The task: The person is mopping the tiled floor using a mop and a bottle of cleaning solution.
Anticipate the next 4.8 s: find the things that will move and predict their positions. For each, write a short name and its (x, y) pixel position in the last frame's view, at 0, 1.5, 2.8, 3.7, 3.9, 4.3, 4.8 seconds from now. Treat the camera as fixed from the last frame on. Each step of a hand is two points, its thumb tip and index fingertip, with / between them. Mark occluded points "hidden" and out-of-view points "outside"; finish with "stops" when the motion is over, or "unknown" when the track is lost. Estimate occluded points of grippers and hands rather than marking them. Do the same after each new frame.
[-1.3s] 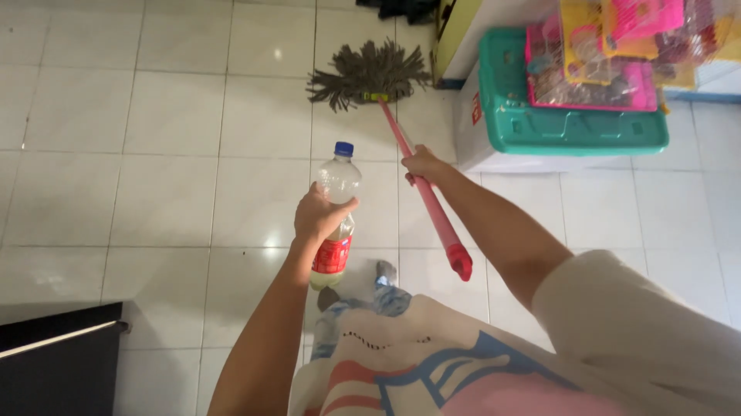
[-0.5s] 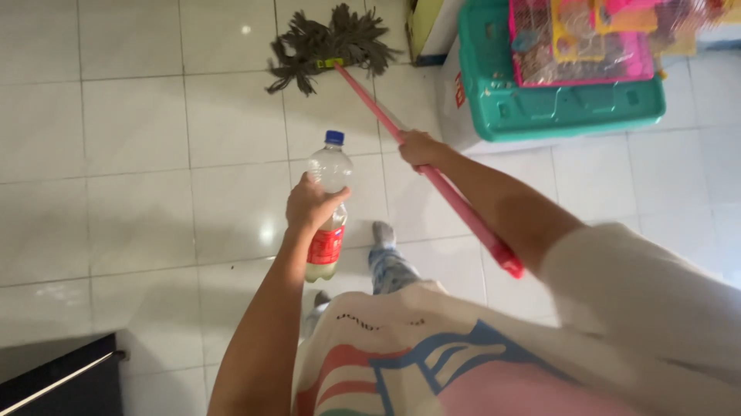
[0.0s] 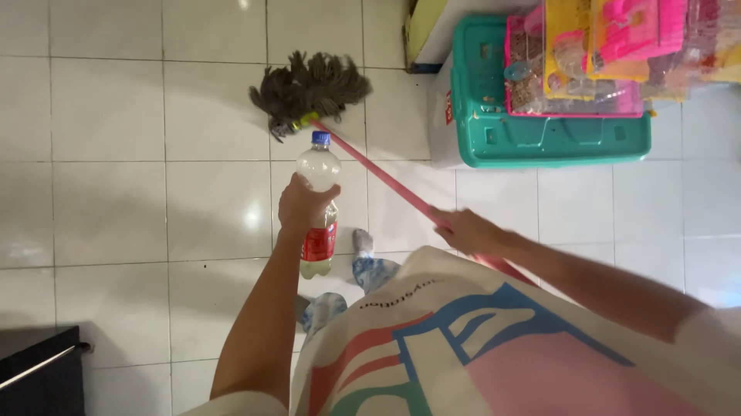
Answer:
string mop with pink handle: (373, 169) (374, 198) (277, 163) (282, 205) (315, 212) (294, 216) (374, 228)
plastic bottle with red label and blue cap: (318, 208) (309, 260) (293, 287) (345, 291) (341, 291) (340, 297) (334, 301)
left hand: (339, 189)/(308, 183) (324, 236)/(291, 236) (301, 260)/(269, 264) (334, 257)/(320, 279) (333, 260)/(312, 281) (328, 266)/(312, 290) (330, 277)/(310, 302)
right hand: (438, 229)/(426, 207) (466, 240)/(445, 222) (326, 177)/(324, 172) (354, 198)/(332, 193) (430, 200)/(398, 194) (371, 204)/(355, 198) (478, 201)/(446, 200)

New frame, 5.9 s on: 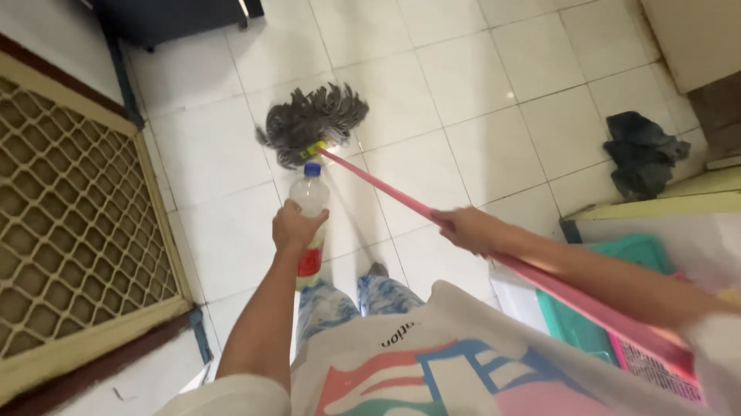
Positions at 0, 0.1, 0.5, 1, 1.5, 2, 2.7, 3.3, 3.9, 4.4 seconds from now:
string mop with pink handle: (376, 184) (363, 160) (320, 123) (314, 173) (297, 182) (295, 202) (343, 259) (262, 238) (236, 230) (329, 272)
plastic bottle with red label and blue cap: (308, 229) (306, 230) (280, 230) (260, 252) (261, 269) (260, 274) (265, 315) (250, 321) (234, 360) (247, 328)
left hand: (328, 213)/(298, 208) (325, 214)/(295, 211) (299, 211)/(268, 210) (270, 220)/(242, 229) (271, 239)/(235, 241) (265, 242)/(244, 258) (273, 291)/(241, 300) (259, 299)/(224, 310) (247, 340)/(213, 341) (262, 314)/(230, 309)
right hand: (445, 231)/(430, 214) (419, 197)/(404, 183) (353, 164)/(349, 150) (402, 227)/(384, 209) (385, 239)/(365, 217) (391, 243)/(367, 227) (479, 279)/(445, 264) (356, 258)/(321, 241) (307, 261)/(289, 240) (433, 337)/(413, 308)

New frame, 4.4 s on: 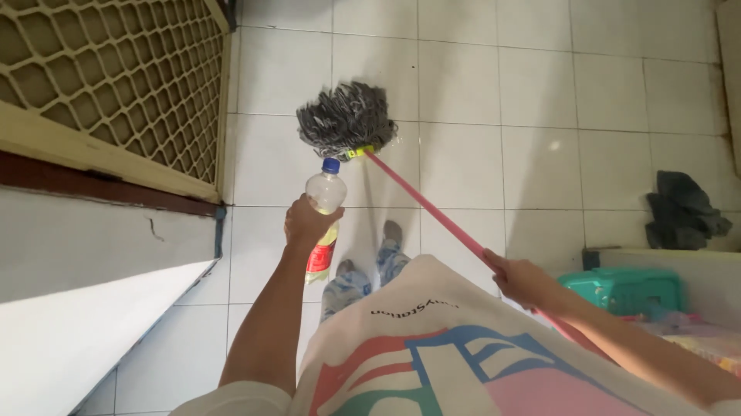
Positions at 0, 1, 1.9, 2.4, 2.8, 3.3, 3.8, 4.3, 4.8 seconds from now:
string mop with pink handle: (415, 194) (391, 119) (377, 69) (397, 77) (406, 110) (410, 168) (410, 168) (402, 134) (418, 211)
plastic bottle with red label and blue cap: (324, 222) (331, 169) (314, 130) (333, 153) (326, 172) (342, 191) (339, 197) (343, 197) (353, 180)
left hand: (343, 213)/(312, 202) (350, 154)/(317, 149) (334, 121)/(308, 115) (354, 148)/(330, 137) (349, 168)/(324, 155) (363, 188)/(341, 179) (361, 196)/(336, 185) (365, 197)/(344, 183) (369, 189)/(353, 168)
right hand: (499, 275)/(483, 249) (468, 174)/(455, 158) (432, 131)/(426, 120) (427, 131)/(423, 121) (441, 177)/(439, 161) (439, 234)/(442, 214) (436, 234)/(444, 253) (415, 178)/(417, 192) (435, 290)/(425, 304)

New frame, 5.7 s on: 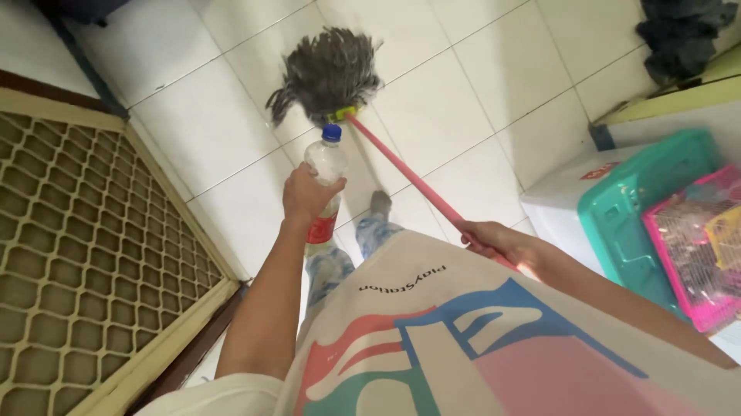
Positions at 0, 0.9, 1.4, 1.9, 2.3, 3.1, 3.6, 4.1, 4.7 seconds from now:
string mop with pink handle: (394, 159) (367, 110) (312, 39) (359, 84) (346, 64) (350, 152) (328, 190) (417, 331) (446, 349)
plastic bottle with red label and blue cap: (323, 192) (317, 166) (313, 163) (310, 157) (310, 149) (274, 195) (254, 266) (285, 287) (306, 334)
left hand: (345, 184)/(315, 172) (337, 154)/(310, 152) (331, 149)/(301, 149) (332, 144)/(300, 141) (333, 133)/(298, 131) (300, 184)/(264, 170) (283, 258)/(246, 235) (313, 281)/(273, 261) (333, 326)/(295, 307)
right hand: (457, 221)/(467, 235) (433, 172)/(446, 187) (354, 80)/(369, 95) (432, 159)/(440, 168) (386, 103)/(383, 103) (432, 174)/(431, 210) (365, 208)/(363, 228) (526, 345)/(520, 372) (533, 332)/(514, 351)

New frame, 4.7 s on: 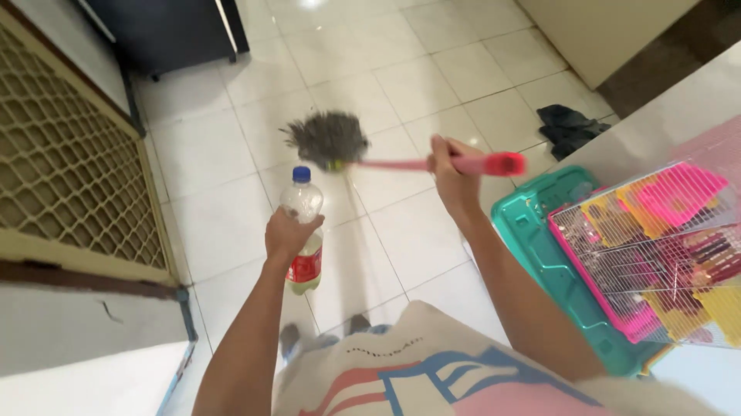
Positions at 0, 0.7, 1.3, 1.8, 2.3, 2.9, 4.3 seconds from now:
string mop with pink handle: (396, 164) (380, 144) (378, 144) (407, 94) (409, 10) (423, 65) (464, 70)
plastic bottle with red label and blue cap: (302, 231) (287, 223) (290, 221) (313, 140) (324, 109) (337, 102) (341, 130)
left hand: (324, 219)/(296, 214) (308, 215)/(288, 206) (311, 213)/(288, 201) (333, 133)/(308, 126) (343, 99)/(321, 98) (356, 96)/(339, 87) (360, 129)/(343, 117)
right hand: (438, 135)/(434, 162) (417, 130)/(411, 152) (403, 152)/(395, 174) (449, 74)/(441, 103) outside/(428, 1) (473, 73)/(462, 101) (479, 74)/(473, 93)

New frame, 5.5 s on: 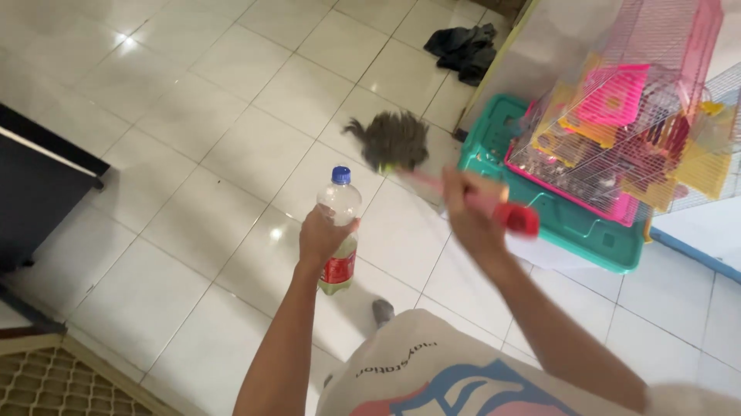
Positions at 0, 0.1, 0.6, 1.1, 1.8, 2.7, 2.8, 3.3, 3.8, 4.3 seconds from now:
string mop with pink handle: (424, 181) (426, 203) (416, 156) (444, 238) (463, 252) (507, 248) (519, 268) (571, 316) (510, 286) (501, 260)
plastic bottle with red label and blue cap: (338, 231) (345, 230) (321, 262) (331, 319) (352, 352) (441, 346) (442, 349) (437, 342) (433, 345) (407, 333)
left hand: (359, 222)/(334, 213) (366, 220)/(341, 209) (343, 253)/(312, 242) (354, 311)/(328, 295) (377, 347)/(347, 322) (466, 340)/(427, 326) (466, 338)/(426, 327) (461, 331)/(423, 323) (456, 333)/(417, 325) (426, 317)/(392, 314)
right hand: (449, 170)/(453, 197) (440, 190)/(442, 218) (400, 165)/(404, 176) (446, 246)/(445, 261) (474, 269)/(468, 282) (510, 267)/(510, 278) (533, 294)/(528, 301) (684, 323)/(681, 351) (533, 318)/(539, 331) (580, 247)/(590, 271)

